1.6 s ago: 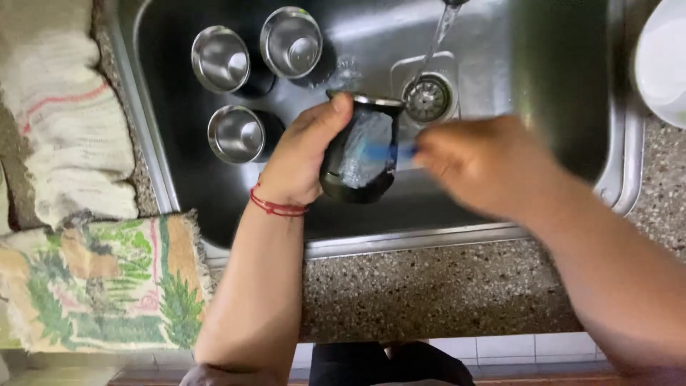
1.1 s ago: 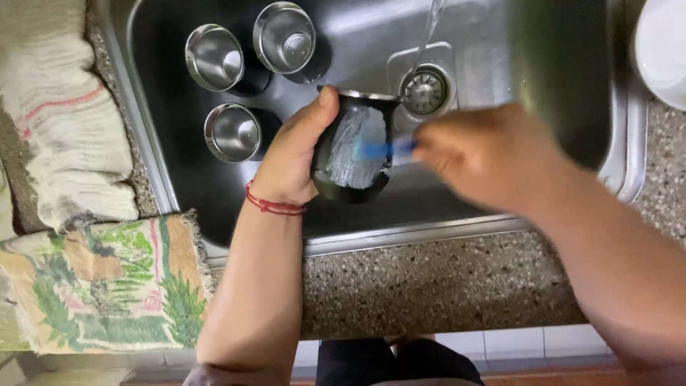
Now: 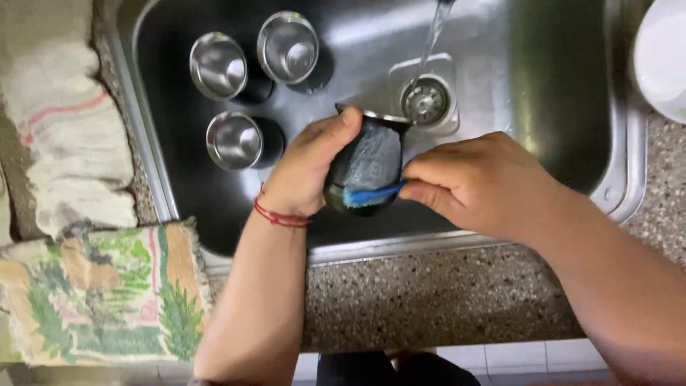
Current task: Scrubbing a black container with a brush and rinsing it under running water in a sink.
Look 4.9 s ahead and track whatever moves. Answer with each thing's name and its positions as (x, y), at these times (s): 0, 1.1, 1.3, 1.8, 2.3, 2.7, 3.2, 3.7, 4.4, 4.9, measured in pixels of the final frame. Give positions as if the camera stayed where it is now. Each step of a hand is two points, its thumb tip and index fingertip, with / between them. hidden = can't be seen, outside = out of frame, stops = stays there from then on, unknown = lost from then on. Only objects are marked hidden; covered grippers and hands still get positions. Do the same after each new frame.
black metal cup with white lettering: (366, 160) (370, 155) (367, 162) (366, 165) (356, 160) (355, 154) (350, 144) (334, 130) (344, 129) (342, 133)
blue and yellow toothbrush: (388, 192) (388, 174) (388, 184) (409, 160) (415, 153) (397, 192) (408, 153) (368, 194) (397, 161) (399, 169)
left hand: (355, 113)/(373, 135) (369, 119)/(373, 138) (362, 122)/(367, 142) (358, 126)/(377, 134) (327, 104)/(368, 98) (311, 97)/(388, 111) (329, 137)/(356, 96) (301, 133)/(326, 82) (319, 120)/(324, 81) (321, 120)/(323, 85)
right hand: (404, 194)/(412, 187) (414, 172)/(426, 173) (401, 190)/(411, 189) (430, 161)/(436, 172) (433, 158)/(437, 158) (413, 188)/(420, 190) (420, 158)/(423, 160) (381, 200)/(381, 188) (409, 154)/(420, 164) (411, 160)/(426, 167)

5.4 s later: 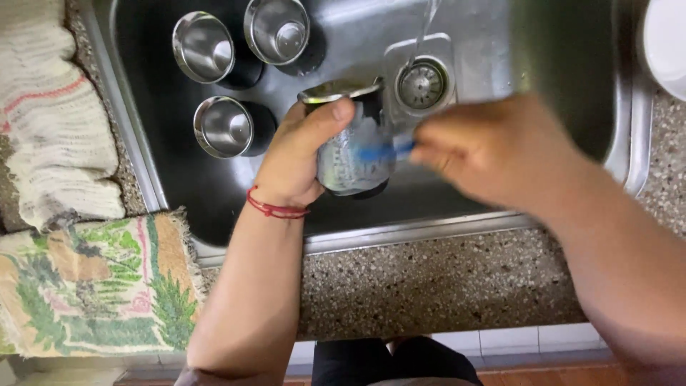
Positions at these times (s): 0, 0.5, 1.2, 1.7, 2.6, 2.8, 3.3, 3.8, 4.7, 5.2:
black metal cup with white lettering: (353, 139) (351, 149) (359, 160) (354, 157) (346, 158) (335, 146) (374, 87) (368, 95) (369, 70) (367, 68)
blue and yellow toothbrush: (398, 149) (388, 172) (383, 179) (397, 149) (411, 128) (393, 163) (456, 75) (456, 73) (391, 109) (431, 67)
left hand: (348, 107)/(366, 90) (351, 108)/(372, 117) (347, 117)/(384, 130) (334, 108)/(379, 118) (305, 101)/(357, 83) (273, 103)/(354, 91) (355, 121)/(342, 53) (358, 105)/(353, 107) (341, 73)/(343, 65) (333, 81)/(338, 79)
right hand: (412, 141)/(431, 152) (401, 170)/(424, 175) (397, 186)/(411, 178) (417, 148)/(429, 158) (427, 126)/(429, 134) (408, 170)/(416, 176) (423, 110)/(408, 89) (472, 100)/(439, 63) (399, 132)/(401, 139) (436, 83)/(435, 95)

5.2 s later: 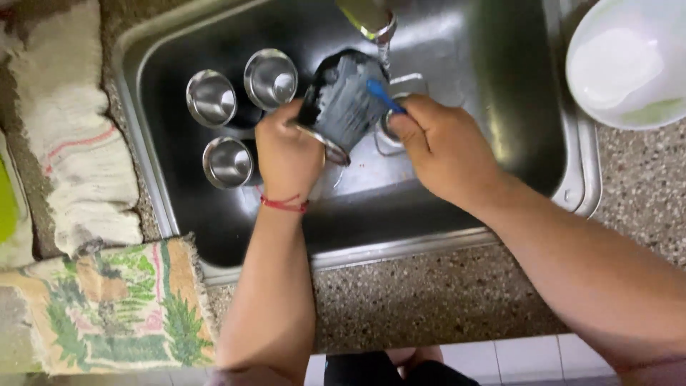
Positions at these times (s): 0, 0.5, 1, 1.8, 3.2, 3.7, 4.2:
black metal cup with white lettering: (343, 104) (341, 108) (344, 117) (339, 118) (346, 116) (351, 94) (351, 92)
blue and yellow toothbrush: (391, 103) (366, 141) (371, 140) (387, 114) (375, 134) (375, 131) (375, 127)
left hand: (315, 116)/(319, 114) (316, 110)/(319, 109) (313, 117)/(315, 112) (324, 114)/(320, 105) (322, 127)/(323, 128) (324, 114)/(328, 128) (346, 115)/(352, 135)
right hand: (396, 116)/(399, 125) (368, 165)/(369, 171) (380, 158)/(384, 167) (387, 130)/(396, 149) (392, 133)/(396, 144) (380, 144)/(385, 162) (375, 146)/(379, 152)

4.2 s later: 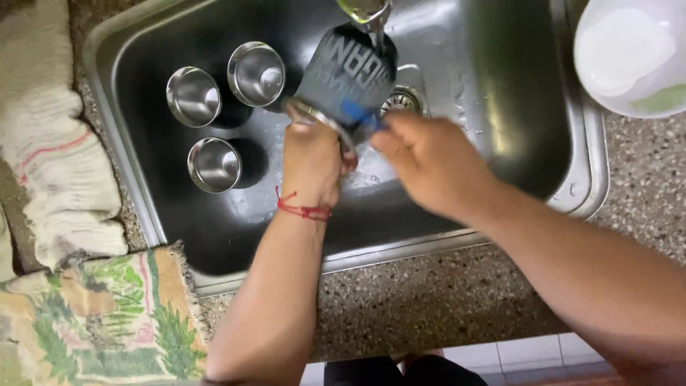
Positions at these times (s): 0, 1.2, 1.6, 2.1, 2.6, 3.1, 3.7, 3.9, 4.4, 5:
black metal cup with white lettering: (343, 84) (370, 57) (363, 52) (378, 53) (371, 57) (367, 76) (350, 110) (350, 114) (349, 127) (347, 124)
blue and yellow toothbrush: (370, 121) (459, 45) (441, 52) (436, 52) (430, 63) (432, 81) (387, 105) (372, 134) (385, 115) (376, 129)
left hand: (339, 109)/(346, 130) (359, 94)/(367, 92) (352, 97)/(356, 94) (375, 94)/(377, 52) (387, 90)/(364, 47) (315, 64)/(347, 75) (360, 139)/(352, 83) (358, 141)/(356, 91) (357, 154)/(354, 100) (353, 151)/(355, 98)
right hand: (371, 142)/(375, 147) (420, 61)/(421, 39) (412, 71)/(412, 33) (408, 71)/(412, 22) (402, 85)/(410, 32) (388, 115)/(406, 50) (402, 113)/(396, 132) (387, 134)/(389, 141) (397, 115)/(407, 129) (390, 128)/(403, 143)

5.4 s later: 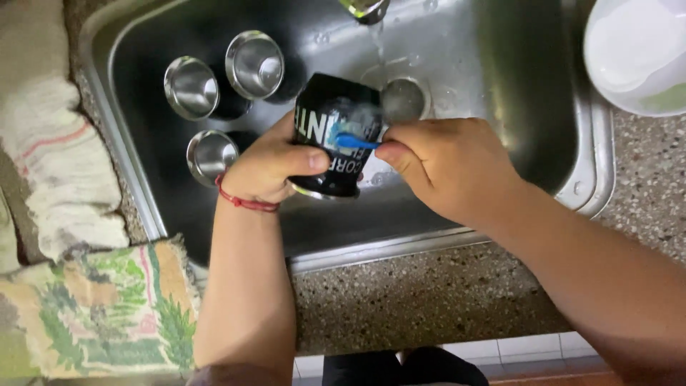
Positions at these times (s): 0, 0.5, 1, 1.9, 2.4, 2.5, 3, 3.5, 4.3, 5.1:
black metal cup with white lettering: (336, 134) (321, 133) (326, 132) (337, 128) (332, 137) (327, 139) (333, 124) (355, 79) (359, 75) (351, 99)
blue and yellow toothbrush: (368, 145) (369, 149) (386, 130) (384, 128) (380, 134) (361, 167) (361, 158) (446, 40) (424, 79) (403, 83)
left hand: (328, 161)/(359, 117) (288, 146)/(352, 111) (287, 137)/(357, 124) (304, 132)/(368, 119) (289, 138)/(364, 125) (285, 140)/(357, 128) (296, 121)/(362, 112) (344, 97)/(352, 61) (346, 78)/(338, 38) (364, 135)/(346, 76)
right hand: (387, 149)/(393, 153) (387, 140)/(392, 150) (406, 138)/(410, 150) (401, 123)/(403, 139) (404, 143)/(404, 146) (375, 169)/(383, 169) (384, 153)/(388, 163) (445, 56)/(412, 77) (388, 103)/(392, 58) (421, 86)/(408, 116)

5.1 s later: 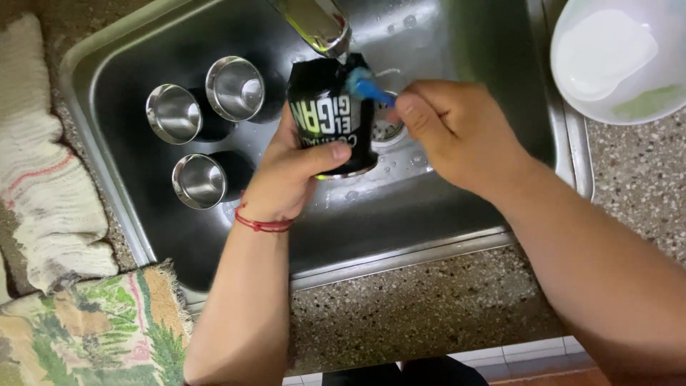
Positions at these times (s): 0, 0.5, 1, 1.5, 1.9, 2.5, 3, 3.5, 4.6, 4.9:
black metal cup with white lettering: (333, 114) (339, 127) (318, 125) (335, 130) (322, 118) (338, 124) (326, 117) (342, 119) (350, 93) (341, 87)
blue and yellow toothbrush: (383, 98) (376, 126) (374, 121) (364, 133) (369, 122) (362, 130) (355, 144) (348, 153) (409, 72) (407, 82)
left hand: (347, 150)/(328, 91) (353, 165)/(335, 90) (339, 162)/(311, 85) (357, 168)/(327, 91) (349, 162)/(289, 81) (358, 166)/(306, 85) (341, 157)/(288, 84) (357, 160)/(303, 88) (345, 111)/(337, 70) (291, 94)/(335, 84)
right hand: (400, 101)/(391, 129) (386, 126)/(419, 153) (386, 115)/(409, 143) (373, 130)/(395, 153) (377, 120)/(413, 149) (369, 129)/(403, 154) (366, 144)/(409, 159) (357, 160)/(397, 165) (392, 79)/(366, 98) (382, 90)/(368, 52)

